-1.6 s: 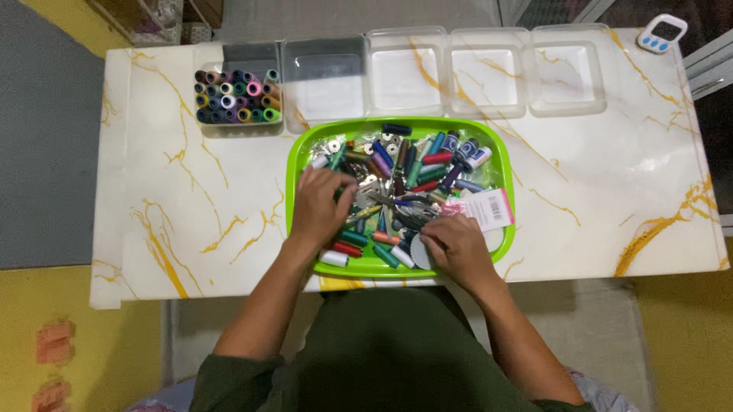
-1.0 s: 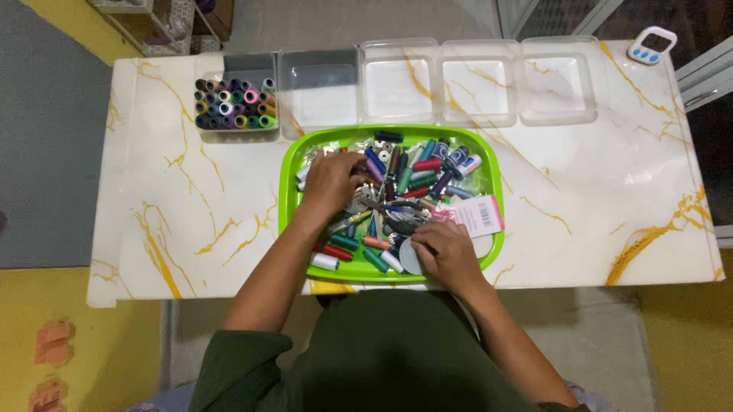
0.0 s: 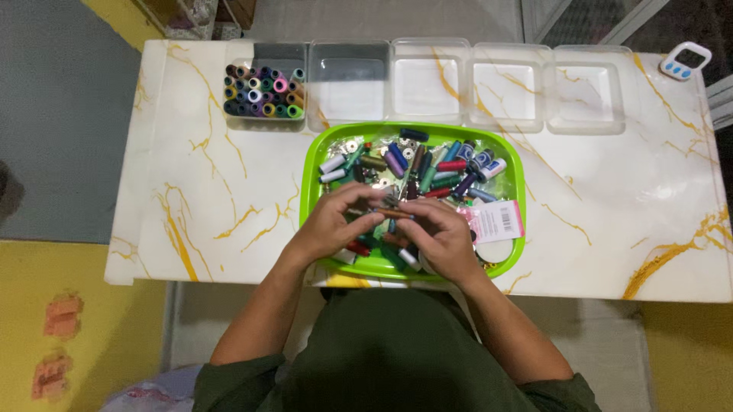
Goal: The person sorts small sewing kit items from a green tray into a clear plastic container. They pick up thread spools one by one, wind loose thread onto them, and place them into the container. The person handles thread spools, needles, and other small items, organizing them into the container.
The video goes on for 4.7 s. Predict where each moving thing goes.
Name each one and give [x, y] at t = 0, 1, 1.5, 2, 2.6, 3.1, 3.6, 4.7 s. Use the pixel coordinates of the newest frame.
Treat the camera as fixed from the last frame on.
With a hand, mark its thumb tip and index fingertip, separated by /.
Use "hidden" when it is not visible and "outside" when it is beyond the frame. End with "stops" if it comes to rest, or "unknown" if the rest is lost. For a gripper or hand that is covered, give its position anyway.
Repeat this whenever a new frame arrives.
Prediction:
brown thread spool: [393, 213] [527, 209] [440, 222] [510, 203] [439, 209] [456, 221] [515, 180] [455, 248]
left hand: [380, 220]/[382, 197] [86, 236]/[93, 241] [379, 247]/[378, 191] [311, 227]/[319, 226] [308, 230]/[314, 203] [421, 245]/[427, 242] [201, 240]/[203, 237] [432, 257]/[434, 254]
right hand: [404, 224]/[400, 208] [538, 217]/[538, 204] [456, 229]/[454, 214] [516, 218]/[520, 212] [447, 225]/[449, 216] [455, 244]/[461, 220] [507, 194]/[514, 180] [459, 262]/[459, 242]

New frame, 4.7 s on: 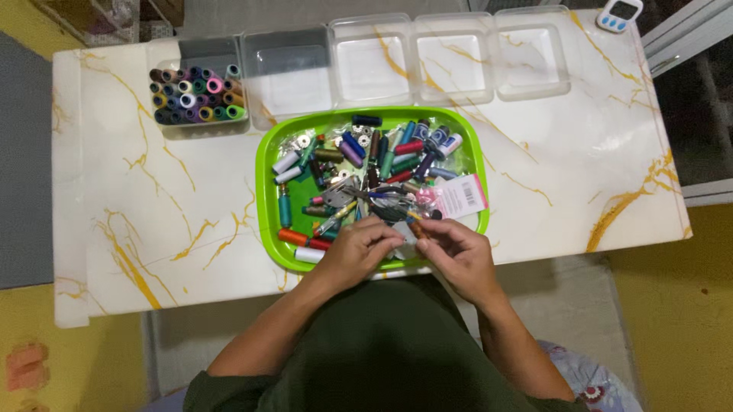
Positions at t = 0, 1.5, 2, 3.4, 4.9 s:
brown thread spool: [417, 229] [383, 245] [367, 269] [369, 247] [391, 218]
left hand: [395, 241]/[397, 238] [372, 248]/[375, 241] [363, 250]/[370, 245] [360, 242]/[363, 238] [386, 234]/[387, 232]
right hand: [423, 242]/[421, 222] [392, 254]/[390, 246] [385, 266]/[383, 259] [385, 246]/[383, 242] [406, 227]/[402, 218]

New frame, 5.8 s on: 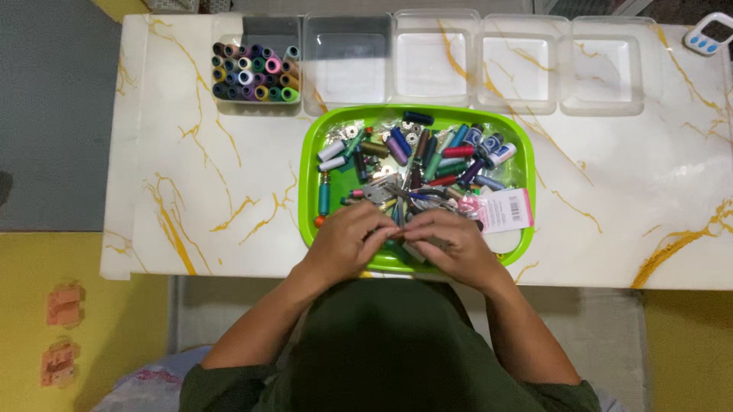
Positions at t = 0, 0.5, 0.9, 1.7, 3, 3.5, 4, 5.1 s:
brown thread spool: [397, 233] [383, 224] [358, 189] [304, 46] hidden hidden hidden hidden
teal thread spool: [323, 197] [323, 197] [323, 197] [323, 197] [323, 197] [334, 200] [443, 236] [422, 235]
left hand: [393, 235]/[391, 230] [376, 235]/[378, 222] [341, 191]/[342, 180] [293, 49]/[293, 50] [319, 200]/[316, 197] [337, 213]/[328, 205] [445, 251]/[440, 230] [402, 248]/[403, 226]
right hand: [418, 244]/[409, 235] [395, 235]/[392, 218] [374, 197]/[370, 189] [313, 50]/[310, 41] [385, 191]/[382, 176] [433, 246]/[429, 236] [458, 250]/[453, 221] [434, 251]/[439, 232]

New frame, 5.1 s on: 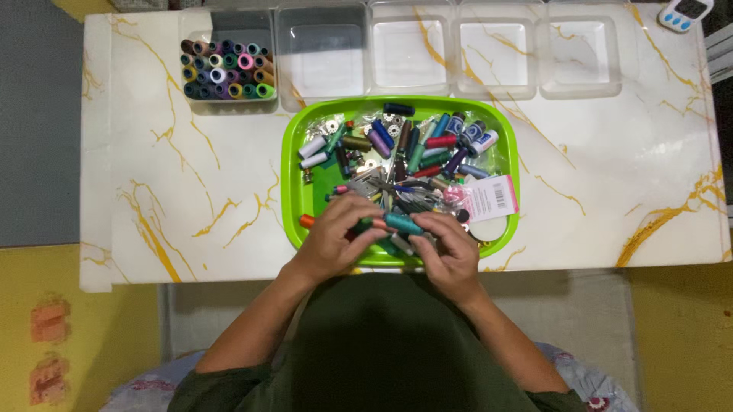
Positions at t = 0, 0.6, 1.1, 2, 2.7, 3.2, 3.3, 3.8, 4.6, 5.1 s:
teal thread spool: [402, 223] [405, 222] [533, 176] [453, 217] [520, 160] [418, 225] [440, 217] [544, 158] [465, 214] [439, 248]
left hand: [382, 237]/[382, 215] [382, 224]/[380, 220] [89, 233]/[72, 237] [441, 221]/[455, 201] [156, 242]/[152, 242] [404, 245]/[405, 179] [431, 247]/[436, 190] [144, 239]/[149, 233] [444, 229]/[453, 210] [433, 235]/[444, 229]
right hand: [414, 238]/[418, 220] [419, 237]/[422, 219] [545, 184]/[547, 165] [452, 232]/[463, 217] [510, 173]/[520, 155] [430, 236]/[426, 210] [445, 234]/[442, 208] [537, 170]/[543, 155] [471, 230]/[474, 201] [452, 250]/[450, 238]

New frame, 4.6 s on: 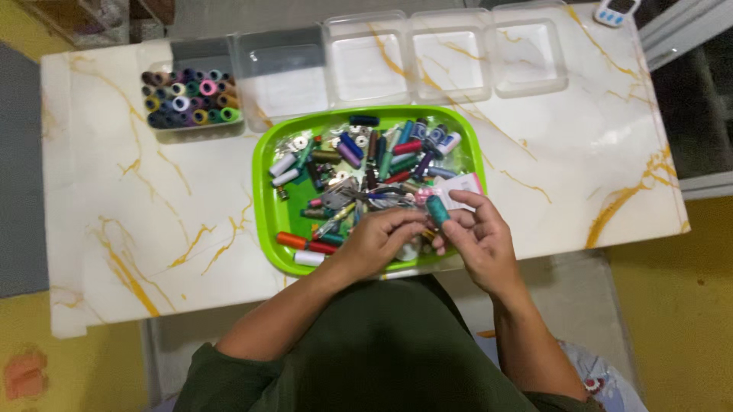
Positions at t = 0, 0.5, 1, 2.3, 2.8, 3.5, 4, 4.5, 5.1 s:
teal thread spool: [439, 212] [417, 249] [404, 209] [406, 212] [401, 238] [401, 217] [412, 220] [406, 246] [372, 241]
left hand: [421, 229]/[427, 210] [410, 237]/[420, 229] [394, 239]/[396, 233] [393, 241]/[396, 236] [390, 237]/[391, 232] [399, 243]/[399, 239] [411, 236]/[410, 231] [400, 241]/[401, 240] [362, 248]/[366, 238]
right hand: [446, 227]/[445, 199] [431, 249]/[427, 237] [417, 237]/[412, 225] [422, 236]/[418, 223] [414, 248]/[411, 237] [414, 234]/[412, 222] [426, 231]/[426, 218] [423, 252]/[417, 243] [386, 253]/[379, 243]

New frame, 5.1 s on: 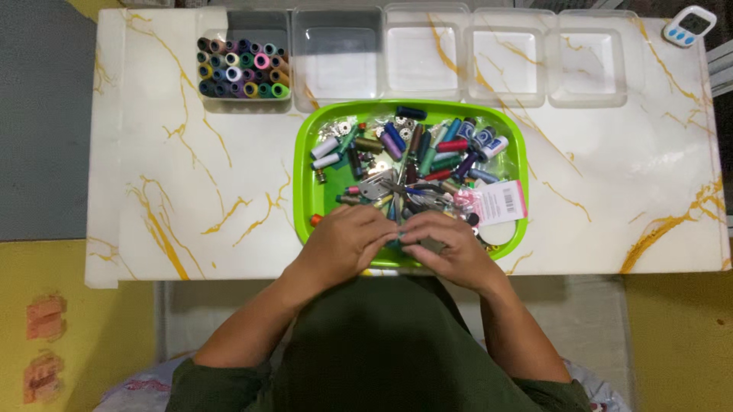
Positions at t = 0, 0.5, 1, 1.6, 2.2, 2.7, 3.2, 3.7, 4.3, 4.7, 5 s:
teal thread spool: [400, 233] [373, 228] [347, 228] [338, 195] [212, 20] [211, 37] [205, 35] stops
orange thread spool: [316, 220] [316, 220] [316, 220] [316, 220] [316, 220] [316, 220] [316, 220] [316, 220] [332, 229] [356, 223] [422, 229]
left hand: [390, 239]/[395, 230] [361, 243]/[368, 237] [336, 239]/[346, 219] [325, 225]/[324, 193] [327, 232]/[330, 211] [323, 229]/[325, 208] [316, 216]/[318, 199] [340, 222]/[334, 213] [329, 238]/[332, 217] [361, 237]/[357, 203] [428, 243]/[435, 203]
right hand: [411, 247]/[406, 237] [388, 242]/[383, 236] [353, 243]/[346, 222] [337, 202]/[332, 185] [205, 24]/[194, 9] [210, 34]/[199, 27] [315, 120]/[309, 110] [424, 242]/[425, 229] [423, 245]/[424, 230] [420, 246]/[418, 221] [436, 242]/[432, 217]

